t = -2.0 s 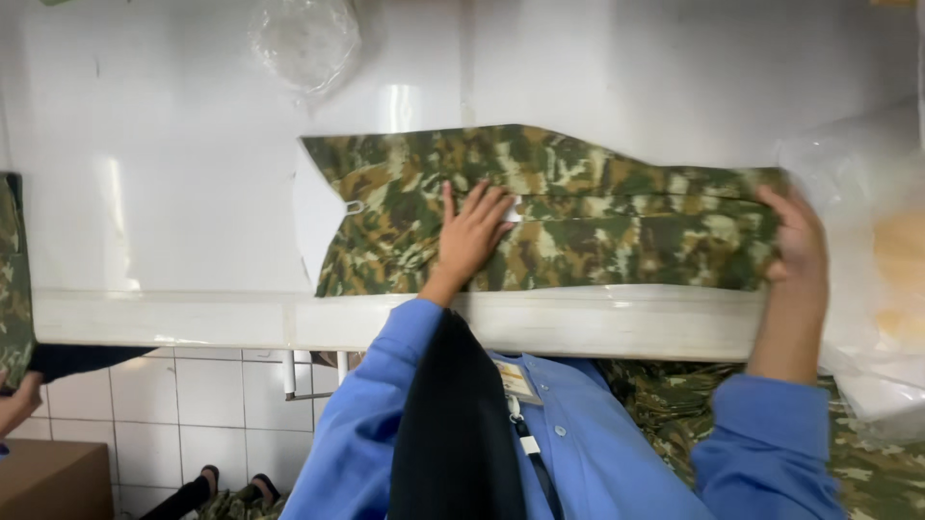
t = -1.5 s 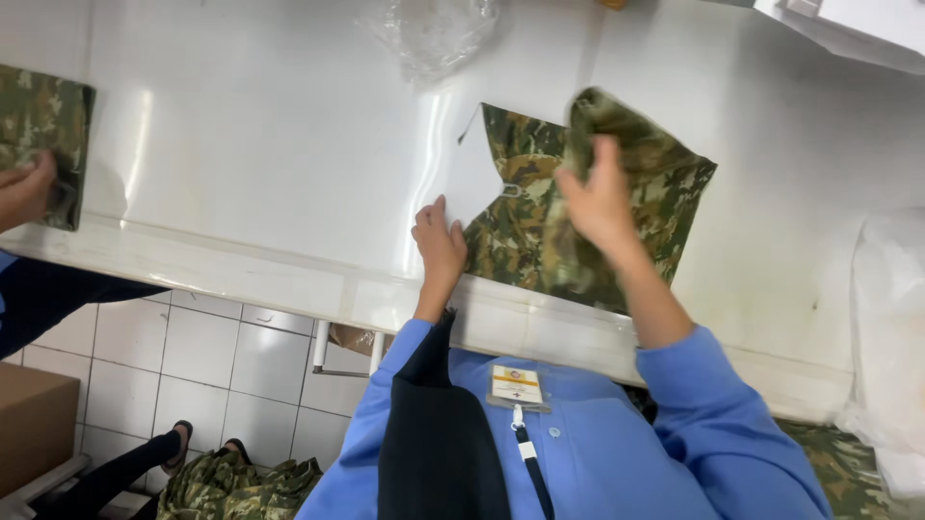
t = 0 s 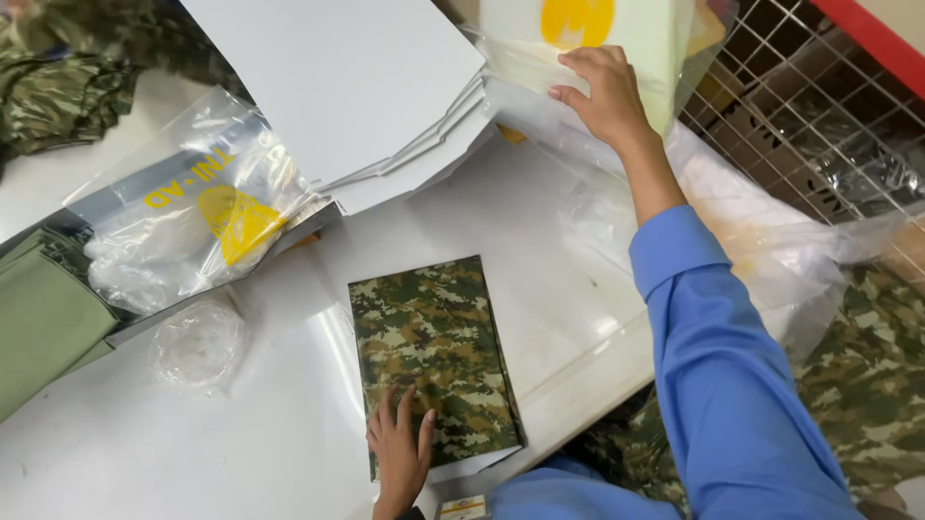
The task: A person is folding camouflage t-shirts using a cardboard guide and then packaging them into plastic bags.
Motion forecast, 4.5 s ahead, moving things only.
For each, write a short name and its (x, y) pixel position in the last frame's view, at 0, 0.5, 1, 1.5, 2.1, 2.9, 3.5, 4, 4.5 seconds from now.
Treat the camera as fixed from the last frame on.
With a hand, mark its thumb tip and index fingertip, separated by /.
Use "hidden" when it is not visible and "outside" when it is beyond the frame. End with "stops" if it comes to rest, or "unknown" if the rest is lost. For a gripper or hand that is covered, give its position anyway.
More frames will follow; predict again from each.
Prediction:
clear plastic bag with yellow emblem: (593, 36) (590, 9) (589, 24) (416, 321) (392, 339) (399, 371) (404, 360) (435, 359) (441, 352)
pack of printed plastic bags: (737, 246) (737, 246) (737, 246) (737, 246) (737, 246) (737, 246) (700, 235) (686, 244) (666, 240)
left hand: (430, 421)/(417, 397) (425, 384)/(419, 369) (423, 354)/(422, 341) (367, 404)/(371, 403) (387, 425)/(390, 437) (433, 395)/(437, 398) (441, 406)/(443, 402) (481, 388)/(477, 384) (495, 388)/(493, 384)
right hand: (550, 95)/(558, 63) (580, 52)/(587, 47) outside (433, 391)/(430, 389) (467, 411)/(460, 435) (463, 396)/(465, 390) (754, 289)/(839, 331) (854, 299)/(861, 325) (801, 262)/(820, 258)

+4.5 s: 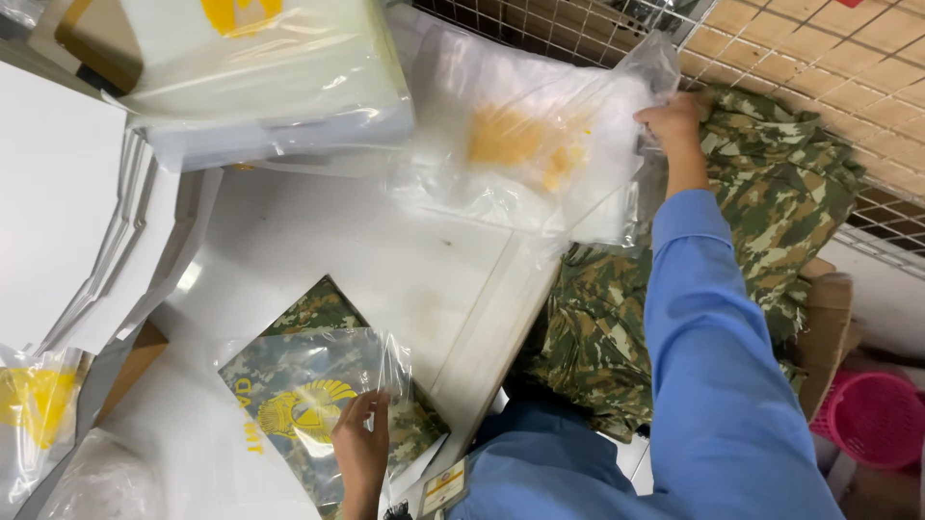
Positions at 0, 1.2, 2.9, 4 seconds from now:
clear plastic bag with yellow emblem: (311, 404) (330, 398) (365, 382) (340, 382)
pack of printed plastic bags: (528, 142) (522, 176) outside (734, 446)
left hand: (386, 406)/(385, 401) (397, 394)/(397, 392) (423, 357)/(424, 356) (413, 375)/(415, 365)
right hand: (626, 119)/(644, 104) (577, 206)/(604, 204) outside (471, 373)/(478, 338)

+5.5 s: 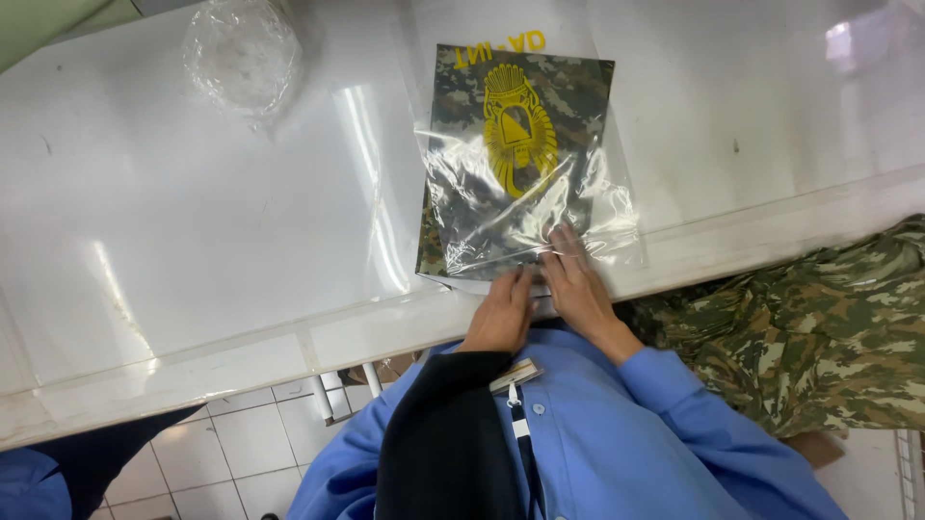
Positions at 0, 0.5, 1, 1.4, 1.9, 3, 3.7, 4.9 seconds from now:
camouflage t-shirt with cardboard insert: (513, 166) (513, 166) (513, 166) (513, 166) (513, 166) (512, 186) (543, 179) (525, 161)
clear plastic bag with yellow emblem: (520, 144) (510, 92) (496, 73) outside outside (523, 13) (563, 14) (527, 172)
left hand: (535, 313)/(537, 288) (473, 236)/(448, 203) (471, 254)/(452, 219) (453, 104)/(429, 55) (440, 113)/(427, 83) (618, 104)/(619, 105) (454, 133)/(448, 127) (475, 310)/(469, 307)
right hand: (540, 275)/(539, 245) (577, 220)/(575, 196) (535, 239)/(555, 195) (558, 86)/(596, 34) (517, 77)/(526, 22) (591, 123)/(587, 130) (627, 134)/(636, 131) (643, 274)/(649, 278)

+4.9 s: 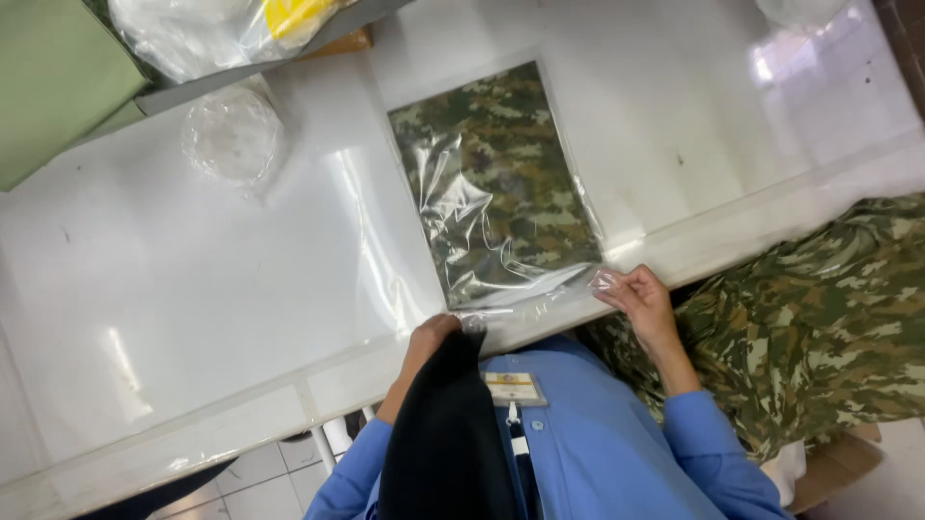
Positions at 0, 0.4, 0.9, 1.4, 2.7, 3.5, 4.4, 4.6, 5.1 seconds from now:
camouflage t-shirt with cardboard insert: (494, 185) (522, 166) (515, 177) (512, 157) (546, 128) (859, 49) (845, 41) stops
clear plastic bag with yellow emblem: (497, 195) (543, 200) (517, 184) (515, 167) (543, 140) (858, 49) (850, 47) stops
camouflage t-shirt: (809, 332) (809, 332) (809, 332) (809, 332) (809, 332) (809, 332) (809, 332) (814, 320) (766, 301)
left hand: (465, 329)/(459, 327) (506, 225)/(536, 201) (488, 299)/(475, 294) (490, 284)/(463, 248) (544, 225)/(556, 191) (588, 230)/(589, 197) (590, 262)/(592, 235) (667, 292)/(673, 284) (721, 324)/(714, 322)
right hand: (618, 276)/(625, 279) (626, 285)/(638, 280) (594, 275)/(629, 260) (615, 245)/(636, 233) (548, 274)/(544, 254) (872, 149)/(859, 96) (910, 224)/outside outside (924, 346)/outside

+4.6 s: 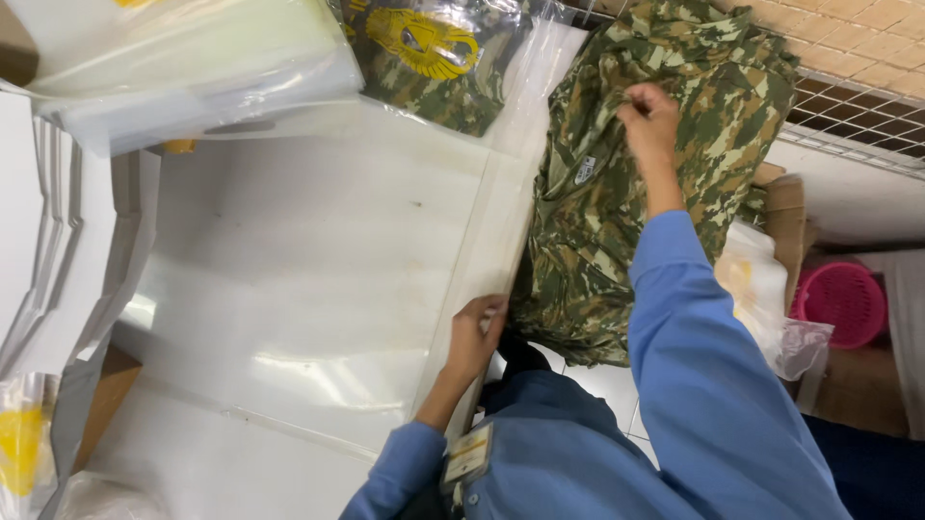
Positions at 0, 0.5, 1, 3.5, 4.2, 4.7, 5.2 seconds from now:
camouflage t-shirt: (650, 166) (609, 184) (628, 173) (358, 335) (359, 362) (362, 343) (360, 341)
left hand: (502, 317)/(503, 304) (570, 280)/(566, 282) (590, 305)/(567, 292) unknown
right hand: (623, 110)/(621, 101) (678, 176)/(685, 159) (635, 120)/(608, 110) outside (430, 325)/(425, 309) (241, 178)/(245, 178) (387, 279)/(380, 240)

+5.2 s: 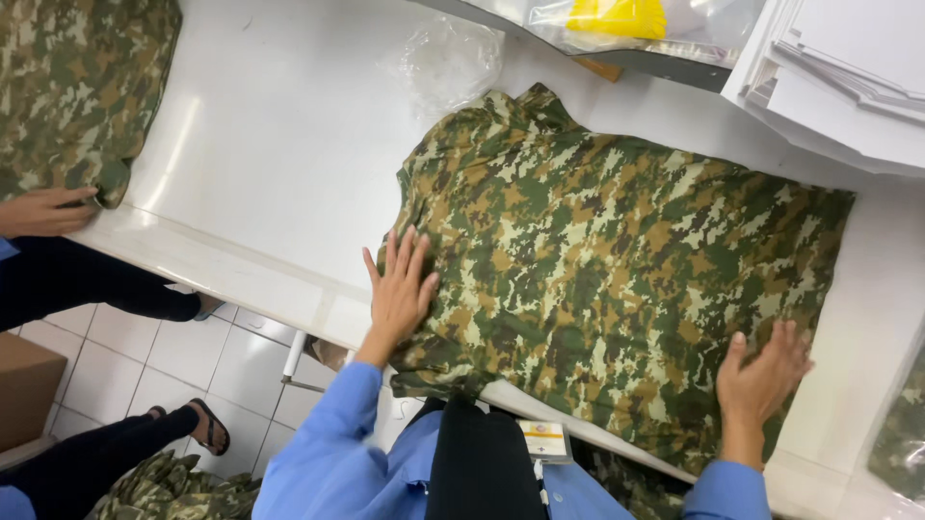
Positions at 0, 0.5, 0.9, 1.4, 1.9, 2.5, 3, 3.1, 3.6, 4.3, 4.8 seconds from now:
camouflage t-shirt: (607, 267) (586, 264) (587, 260) (592, 270) (579, 262) (579, 262) (613, 276) (605, 271) (587, 255) (593, 264) (598, 293)
white cardboard sheet: (867, 43) (867, 43) (867, 43) outside outside (550, 221) (523, 240) (505, 231) (492, 225) (486, 233) (473, 233)
left hand: (439, 286)/(429, 247) (383, 331)/(374, 311) (408, 242)/(393, 226) (412, 253)/(393, 231) (423, 267)/(412, 249) (454, 252)/(450, 244) (398, 247)/(405, 246) (384, 253)/(392, 254) (378, 277)/(383, 280) (369, 282)/(372, 281) (391, 270)/(396, 267)
right hand: (740, 341)/(775, 329) (703, 373)/(745, 365) (725, 363)/(759, 360) outside outside (683, 183)/(775, 117) (618, 267)/(626, 260) (602, 252)/(609, 245) (592, 247)/(603, 244) (582, 269)/(603, 255) (456, 408)/(458, 389)

